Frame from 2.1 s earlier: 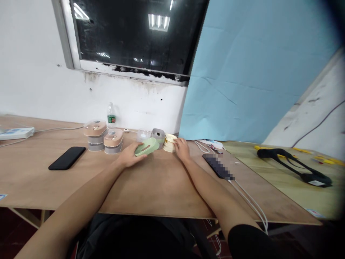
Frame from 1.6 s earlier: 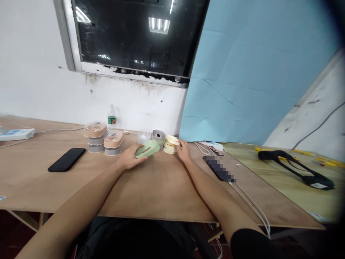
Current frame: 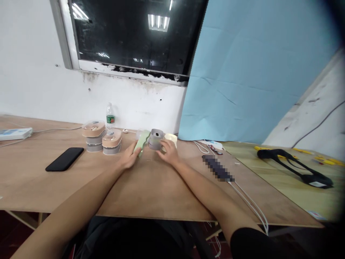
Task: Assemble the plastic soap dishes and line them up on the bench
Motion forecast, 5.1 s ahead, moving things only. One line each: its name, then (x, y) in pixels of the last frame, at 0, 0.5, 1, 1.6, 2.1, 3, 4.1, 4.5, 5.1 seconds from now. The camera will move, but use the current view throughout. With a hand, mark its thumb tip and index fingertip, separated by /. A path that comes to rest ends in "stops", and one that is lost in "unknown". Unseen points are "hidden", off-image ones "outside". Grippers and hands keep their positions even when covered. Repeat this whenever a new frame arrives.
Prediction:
green soap dish tray: (142, 142) (152, 122) (157, 130) (156, 132) (152, 135) stops
peach soap dish tray: (112, 139) (112, 139) (114, 136) (113, 137) (137, 148) (133, 164) (138, 157) (140, 150) (133, 142)
clear soap dish lid: (112, 135) (113, 134) (114, 133) (113, 134) (139, 144) (139, 134) (137, 136) (140, 135) (140, 135)
cream soap dish base: hidden hidden hidden hidden hidden hidden hidden (143, 153) (165, 128)
left hand: (140, 148)/(141, 142) (129, 138)/(125, 132) (120, 140)/(114, 134) (120, 140)/(114, 135) (137, 150)/(137, 142) (132, 138)/(134, 135) (143, 165)/(141, 146) (142, 150)/(136, 139) (138, 144)/(133, 138)
right hand: (157, 151)/(158, 142) (156, 136)/(152, 132) (160, 136)/(157, 133) (162, 136)/(157, 133) (143, 150)/(143, 142) (133, 147)/(132, 144) (142, 139)/(139, 136) (153, 148)/(151, 142) (174, 134)/(175, 134)

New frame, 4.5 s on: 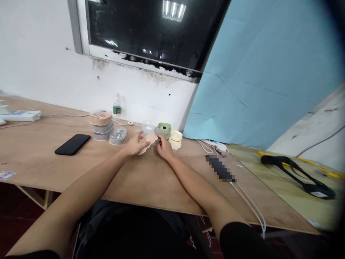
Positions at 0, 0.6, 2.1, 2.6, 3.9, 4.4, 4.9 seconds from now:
peach soap dish tray: (148, 142) (142, 134) (150, 141) (155, 128) (166, 124) stops
cream soap dish base: (150, 146) (173, 123) (178, 132) stops
gray soap dish tray: (118, 138) (118, 138) (118, 138) (118, 138) (130, 136) (137, 140) (134, 142)
clear soap dish lid: (118, 133) (118, 133) (118, 133) (118, 133) (130, 132) (136, 137) (150, 134)
left hand: (149, 142)/(143, 132) (145, 137)/(140, 131) (150, 147)/(148, 135) (146, 138)/(146, 134) (139, 138)/(133, 132) (140, 144)/(133, 134) (145, 135)/(150, 136)
right hand: (159, 142)/(157, 136) (182, 130)/(182, 130) (158, 142)/(155, 133) (165, 133)/(164, 126) (165, 127)/(166, 128) (154, 146)/(152, 144) (145, 153)/(148, 139)

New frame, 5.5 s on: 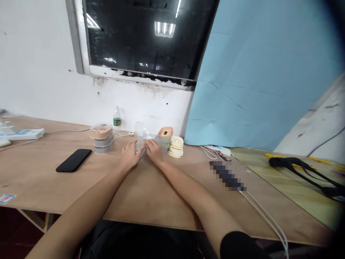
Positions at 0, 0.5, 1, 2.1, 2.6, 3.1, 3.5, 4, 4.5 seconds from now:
gray soap dish tray: (139, 151) (139, 152) (146, 146) (145, 143) (147, 146) (147, 148) (141, 141) (149, 124) (166, 129)
clear soap dish lid: (142, 132) (148, 137) stops
cream soap dish base: hidden hidden (149, 149) (206, 144) (191, 136) (178, 140) stops
left hand: (142, 147)/(139, 142) (143, 160)/(136, 151) (143, 148)/(144, 147) (144, 148)/(142, 145) (146, 150)/(144, 146) (147, 151)/(144, 146) (142, 147)/(138, 139) (126, 137)/(122, 130) (110, 136)/(95, 128)
right hand: (146, 145)/(142, 141) (149, 139)/(146, 134) (154, 148)/(154, 142) (199, 146)/(198, 146) (184, 142)/(187, 141) (175, 142)/(178, 138) (162, 146)/(161, 142) (155, 135)/(151, 132) (165, 133)/(162, 131)

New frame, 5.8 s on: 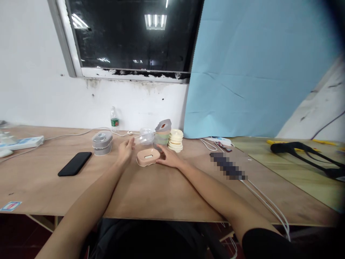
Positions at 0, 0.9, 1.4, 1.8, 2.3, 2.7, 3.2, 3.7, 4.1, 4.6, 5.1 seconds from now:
peach soap dish tray: (148, 156) (148, 156) (148, 157) (147, 157) (149, 156) (151, 153) (152, 151) (150, 149) (147, 147) (147, 146) (147, 150)
clear soap dish lid: (144, 139) (148, 134) stops
cream soap dish base: hidden hidden hidden hidden hidden (152, 157) (153, 155) (152, 153) (153, 157) (190, 128) (199, 130)
left hand: (133, 138)/(134, 141) (143, 128)/(142, 135) (142, 129)/(136, 129) (146, 140)/(149, 136) (152, 155)/(149, 145) (150, 157)/(147, 148) (147, 151)/(149, 153) (145, 149)/(145, 155) (143, 146)/(146, 151) (143, 147)/(146, 151) (145, 149)/(146, 153)
right hand: (156, 162)/(156, 144) (158, 160)/(155, 152) (158, 159)/(156, 154) (158, 158)/(155, 153) (157, 158)/(156, 154) (160, 153)/(160, 150) (159, 156)/(162, 152) (162, 152)/(162, 152) (165, 155)/(165, 155) (194, 138)/(193, 140) (210, 129)/(213, 128)

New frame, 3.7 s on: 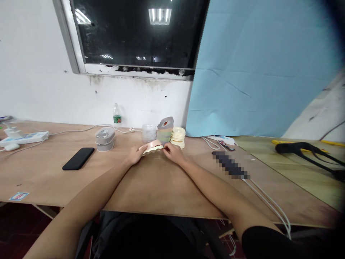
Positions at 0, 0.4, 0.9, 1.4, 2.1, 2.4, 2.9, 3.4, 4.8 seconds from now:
cream soap dish base: (154, 150) (154, 154) (193, 125) (202, 127) (178, 130) stops
gray soap dish tray: (105, 137) (105, 137) (105, 137) (105, 137) (105, 137) (105, 137) (105, 137) (106, 135) (151, 154)
clear soap dish lid: (105, 133) (105, 133) (105, 133) (105, 133) (105, 133) (105, 133) (105, 133) (106, 132) (157, 132)
left hand: (146, 145)/(147, 152) (145, 142)/(148, 147) (145, 144)/(147, 147) (146, 146)/(148, 149) (152, 155)/(146, 143) (152, 153)/(146, 141) (124, 133)/(121, 130) (113, 137)/(100, 132) (147, 154)/(148, 145)
right hand: (164, 149)/(164, 149) (167, 152)/(166, 152) (196, 136)/(195, 138) (213, 127)/(216, 125) (178, 132)/(176, 128) (175, 134)/(175, 129) (180, 134)/(181, 128) (184, 138)/(185, 133) (168, 128)/(166, 131)

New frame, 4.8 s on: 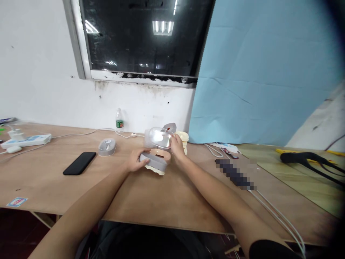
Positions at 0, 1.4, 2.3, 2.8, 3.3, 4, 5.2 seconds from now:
gray soap dish tray: (154, 161) (156, 164) (159, 149) stops
clear soap dish lid: (160, 137) (151, 133) stops
left hand: (149, 160)/(151, 150) (153, 165)/(154, 159) (151, 150)/(150, 145) (150, 150)/(150, 149) (152, 156)/(150, 150) (158, 182)/(164, 162) (114, 144)/(105, 142)
right hand: (170, 134)/(168, 137) (164, 164)/(162, 163) (169, 150)/(170, 148) (170, 150)/(169, 150) (171, 150)/(171, 152) (169, 157)/(167, 152) unknown

